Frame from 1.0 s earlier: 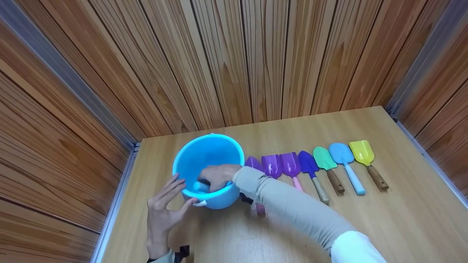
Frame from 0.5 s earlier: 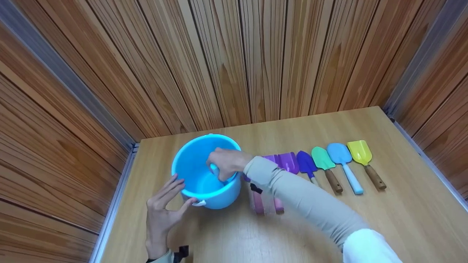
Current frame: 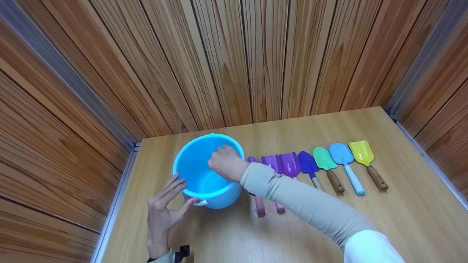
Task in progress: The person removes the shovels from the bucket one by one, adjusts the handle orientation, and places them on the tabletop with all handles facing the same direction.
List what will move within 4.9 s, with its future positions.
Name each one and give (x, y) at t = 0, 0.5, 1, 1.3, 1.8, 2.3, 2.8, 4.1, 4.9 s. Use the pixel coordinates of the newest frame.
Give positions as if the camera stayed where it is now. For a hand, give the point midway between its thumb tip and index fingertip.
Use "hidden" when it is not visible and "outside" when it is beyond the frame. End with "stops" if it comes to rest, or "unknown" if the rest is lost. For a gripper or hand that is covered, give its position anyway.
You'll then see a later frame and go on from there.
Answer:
light blue pointed shovel: (217, 166) (218, 162) (219, 157) (229, 149) (255, 144) (284, 143) (316, 141) (380, 150) (390, 158)
right hand: (220, 173) (225, 170) (233, 156) (247, 151) (272, 151) (298, 156) (327, 154) (394, 159) (406, 166)

